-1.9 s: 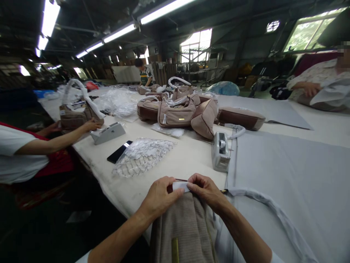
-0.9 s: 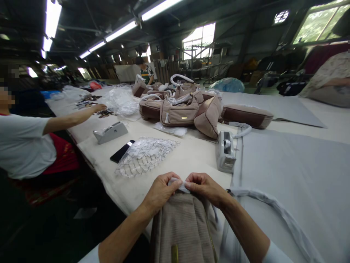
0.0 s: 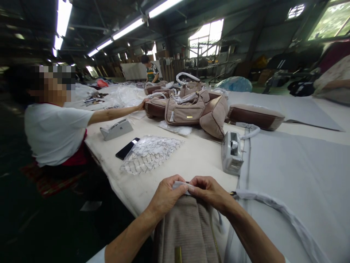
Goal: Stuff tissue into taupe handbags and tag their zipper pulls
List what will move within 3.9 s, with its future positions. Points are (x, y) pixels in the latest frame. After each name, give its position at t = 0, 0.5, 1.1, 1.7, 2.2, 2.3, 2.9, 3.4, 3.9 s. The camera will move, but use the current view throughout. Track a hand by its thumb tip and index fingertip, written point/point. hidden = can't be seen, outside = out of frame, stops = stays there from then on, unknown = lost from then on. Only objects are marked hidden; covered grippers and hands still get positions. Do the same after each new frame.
taupe corduroy handbag: (186, 232) (186, 232) (187, 232) (187, 233) (187, 236) (188, 236) (192, 213) (192, 212) (189, 219)
small white paper sleeve: (182, 186) (180, 189) (180, 191) (183, 192) (182, 194) (182, 195) (182, 195) (182, 194) (181, 197)
left hand: (188, 186)/(186, 189) (185, 192)/(187, 191) (183, 192)/(185, 192) (181, 194)/(186, 196) (185, 194)/(181, 200) (185, 196)/(182, 201) (183, 194)/(180, 202) (183, 194)/(180, 200) (181, 195)/(183, 200)
right hand: (189, 189)/(190, 192) (189, 190)/(190, 193) (191, 191)/(188, 194) (187, 192)/(189, 197) (189, 194)/(190, 199) (188, 196)/(189, 199) (247, 156)/(247, 159) (242, 157)/(244, 160) unknown

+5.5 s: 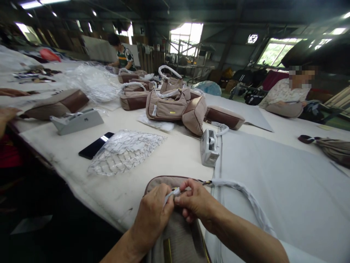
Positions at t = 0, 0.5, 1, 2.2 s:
taupe corduroy handbag: (177, 229) (172, 237) (169, 239) (170, 233)
small white paper sleeve: (173, 194) (170, 195) (155, 203) (160, 194)
left hand: (170, 195)/(172, 199) (168, 196)/(162, 201) unknown
right hand: (176, 200)/(182, 188) (167, 198)/(172, 189) (161, 207)/(163, 200) (192, 228)/(181, 211)

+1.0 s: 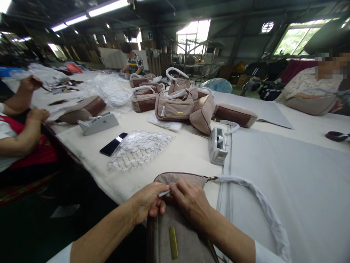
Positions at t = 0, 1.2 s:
small white paper sleeve: (165, 193) (169, 186)
right hand: (170, 197)/(172, 192) (198, 217)/(189, 204)

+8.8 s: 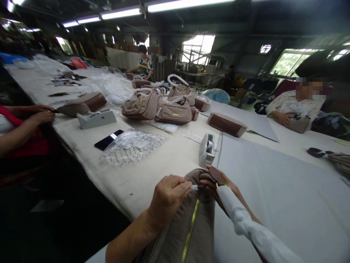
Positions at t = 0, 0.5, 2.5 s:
small white paper sleeve: (194, 188) hidden (199, 181)
left hand: (189, 188)/(193, 185) (201, 190)/(202, 189) (202, 184)/(200, 175)
right hand: (207, 184)/(208, 166) (211, 191)/(208, 174) (203, 179)/(200, 174)

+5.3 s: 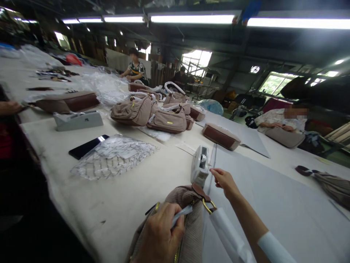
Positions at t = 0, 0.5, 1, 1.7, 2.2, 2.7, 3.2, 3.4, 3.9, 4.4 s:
taupe corduroy handbag: (178, 230) (176, 221) (171, 234) (166, 249) (170, 255) outside outside outside outside outside
small white paper sleeve: (183, 213) (180, 211) (179, 209) (184, 211) (182, 214) (176, 228) (178, 225) (176, 226) (172, 227) (162, 238)
piece of clear tape: hidden (206, 171) hidden hidden (183, 223) (182, 227) (178, 227) hidden hidden hidden
left hand: (177, 213)/(181, 218) (175, 213)/(178, 217) (171, 211)/(176, 214) (177, 218)/(182, 218) (177, 218)/(179, 227) (177, 226)/(174, 235) (178, 229)/(161, 228) (175, 230)/(161, 226) (172, 230)/(161, 229) (172, 229)/(159, 231)

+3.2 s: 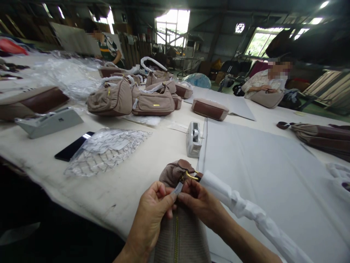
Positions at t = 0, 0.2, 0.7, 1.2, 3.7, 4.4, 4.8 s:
taupe corduroy handbag: (179, 226) (177, 228) (173, 230) (170, 230) (152, 219) (166, 214) (170, 207)
small white paper sleeve: (177, 190) (175, 191) (173, 193) (165, 203) hidden hidden hidden
small white paper sleeve: hidden hidden hidden hidden (142, 169) (151, 170) (155, 171)
left hand: (177, 193)/(163, 196) (175, 194)/(163, 195) (172, 195)/(163, 197) (171, 194)/(161, 199) (135, 174)/(135, 176) (149, 172)/(150, 171) (152, 173)/(153, 173)
right hand: (177, 194)/(185, 195) (177, 194)/(185, 196) (177, 197)/(180, 198) (174, 201)/(165, 194) unknown

